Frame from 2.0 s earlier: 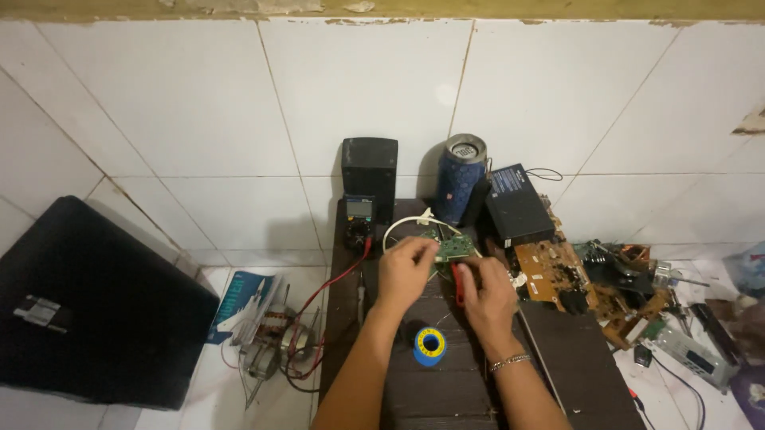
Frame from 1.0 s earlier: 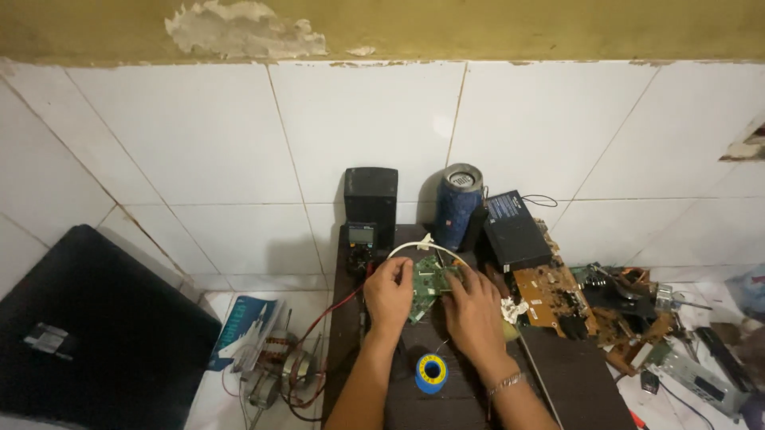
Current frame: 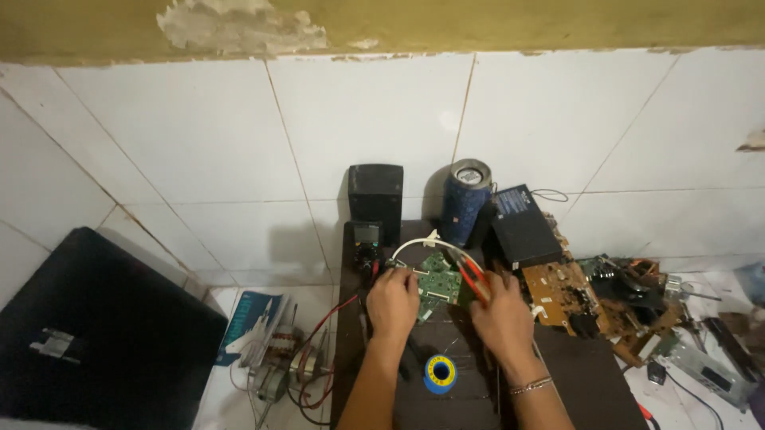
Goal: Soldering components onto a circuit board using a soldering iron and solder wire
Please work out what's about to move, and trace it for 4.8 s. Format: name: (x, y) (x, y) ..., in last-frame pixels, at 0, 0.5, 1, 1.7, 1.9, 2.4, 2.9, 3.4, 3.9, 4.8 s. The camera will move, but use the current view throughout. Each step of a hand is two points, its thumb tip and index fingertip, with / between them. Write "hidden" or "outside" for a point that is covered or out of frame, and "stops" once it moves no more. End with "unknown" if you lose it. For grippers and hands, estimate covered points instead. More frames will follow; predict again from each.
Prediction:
red utility knife: (472, 276) (445, 270) (460, 265) (438, 284) (436, 284) (453, 275) (436, 280) (436, 281) (455, 268) (435, 278)
left hand: (413, 277)/(411, 277) (424, 275)/(424, 275) (412, 271)/(413, 272) (404, 260)/(406, 258) stops
right hand: (472, 305)/(483, 274) (451, 300)/(455, 278) (457, 290)/(471, 262) (439, 298)/(436, 273) (438, 298)/(435, 275) (453, 289)/(453, 265) (438, 293)/(440, 271) (437, 293)/(437, 273) (452, 285)/(458, 266) (436, 292)/(438, 275)

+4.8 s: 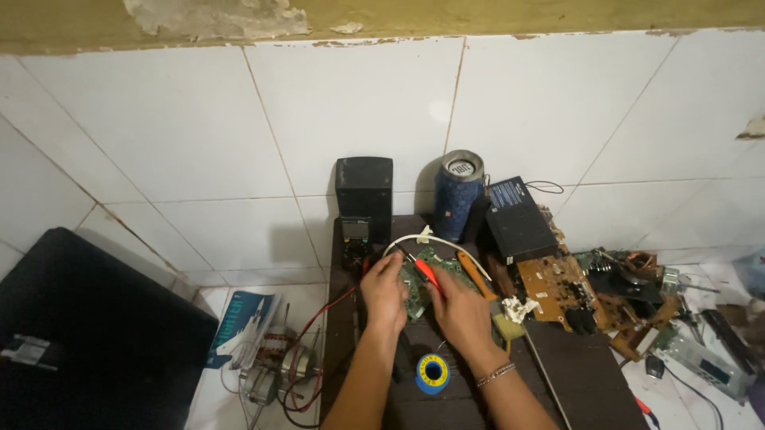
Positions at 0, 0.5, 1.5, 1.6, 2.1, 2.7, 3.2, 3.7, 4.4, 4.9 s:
red utility knife: (427, 272) (428, 272) (432, 268) (444, 263) (429, 270) (444, 266) (441, 270) (449, 277) (437, 248) (431, 246)
left hand: (400, 255)/(401, 255) (398, 254)/(400, 253) (396, 253)/(400, 250) (396, 252)/(400, 250) (396, 252)/(395, 256) (398, 251)/(409, 254) (400, 255)/(411, 254) (406, 258)/(412, 256) (415, 263)/(418, 262) (413, 262)/(416, 262)
right hand: (428, 287)/(430, 268) (431, 286)/(434, 266) (435, 284)/(436, 265) (442, 281)/(445, 262) (433, 285)/(436, 265) (446, 278)/(449, 258) (441, 279)/(441, 261) (441, 283)/(446, 271) (422, 254)/(428, 262) (418, 253)/(428, 241)

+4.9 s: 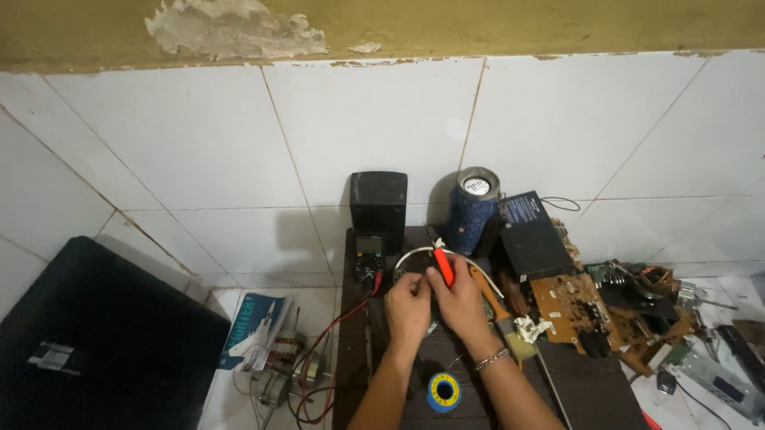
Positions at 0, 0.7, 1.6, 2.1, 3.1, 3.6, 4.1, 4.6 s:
thin short wire: (426, 275) (432, 278) (430, 258) (426, 258) stops
left hand: (424, 280)/(428, 280) (419, 265)/(421, 264) (424, 260)/(425, 255) (420, 259)/(422, 255) (422, 258)/(425, 255) (422, 260)/(424, 253) (424, 263)/(427, 250) (419, 260)/(426, 247)
right hand: (430, 273)/(440, 260) (446, 273)/(454, 248) (441, 276)/(444, 258) stops

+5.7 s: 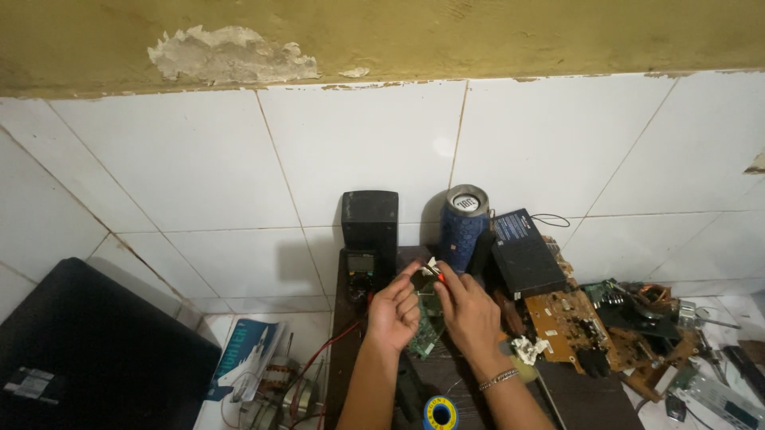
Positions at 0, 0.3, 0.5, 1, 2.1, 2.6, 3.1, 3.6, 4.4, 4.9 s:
red utility knife: (440, 277) (434, 281) (435, 279) (446, 272) (465, 284) (467, 287) (464, 289) (463, 286) (465, 288) (471, 283)
thin short wire: (416, 269) (415, 267) (417, 266) (419, 268) (437, 281) (439, 281) (442, 286) (432, 278) (438, 284) (433, 277)
left hand: (408, 278)/(418, 262) (407, 276)/(418, 260) (411, 279)/(419, 260) (413, 281)/(421, 263) (429, 283)/(431, 281) (435, 284)/(441, 289) (438, 290)/(442, 288) (427, 280)/(434, 275) (437, 286)/(440, 290) (424, 279)/(426, 275)
right hand: (437, 287)/(440, 263) (432, 290)/(433, 267) (433, 289)/(435, 267) (442, 283)/(447, 261) (446, 283)/(456, 272) (447, 282)/(457, 268) (445, 282)/(457, 263) (443, 284)/(452, 273) (442, 282)/(452, 263) (447, 279)/(459, 268)

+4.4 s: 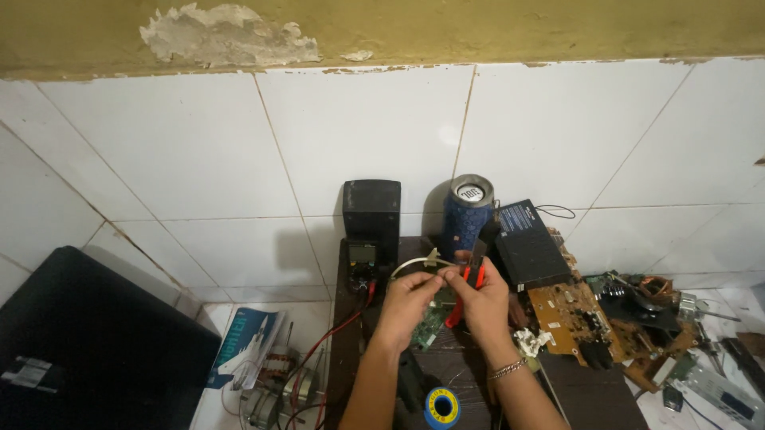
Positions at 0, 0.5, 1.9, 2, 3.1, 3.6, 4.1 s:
red utility knife: (470, 281) (476, 275) (443, 274) (442, 273) (439, 277) (468, 275) hidden
thin short wire: (442, 276) (438, 270) (432, 268) (431, 264) (431, 271) hidden hidden
left hand: (441, 278)/(444, 282) (429, 271)/(430, 267) (425, 275)/(431, 257) (425, 272)/(428, 252) (431, 271)/(432, 275) (421, 265)/(428, 258) (431, 291)/(434, 285)
right hand: (447, 275)/(457, 255) (451, 272)/(464, 260) (442, 282)/(441, 263) (443, 280)/(443, 263) (436, 283)/(433, 265) (452, 271)/(458, 257) (449, 296)/(452, 289)

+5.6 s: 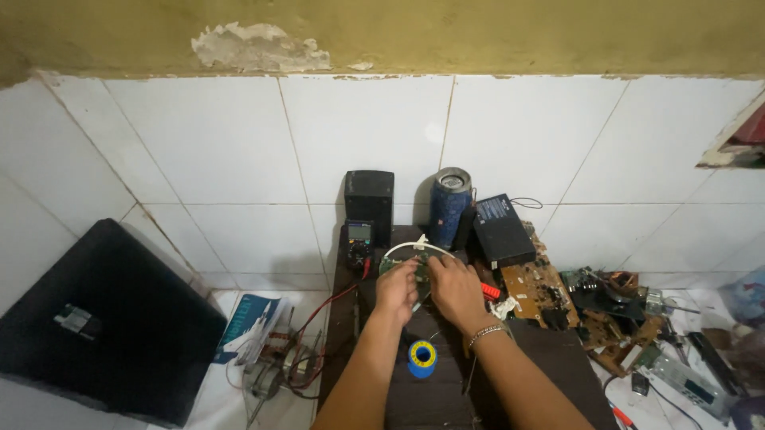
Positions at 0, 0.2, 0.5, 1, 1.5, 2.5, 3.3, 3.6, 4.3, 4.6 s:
red utility knife: (488, 289) (487, 288) (486, 288) (487, 287) (493, 291) (484, 265) stops
left hand: (416, 266)/(420, 262) (417, 267)/(420, 261) (416, 268)/(419, 259) (417, 267)/(416, 254) (417, 260)/(419, 258) (414, 260)/(418, 255) (407, 258)/(411, 246) (406, 253)/(411, 243) (416, 258)/(419, 245) (417, 260)/(421, 245)
right hand: (431, 272)/(431, 271) (430, 270)/(432, 270) (429, 268)/(431, 267) (430, 266)/(433, 264) (433, 264)/(436, 260) (423, 255)/(424, 252) stops

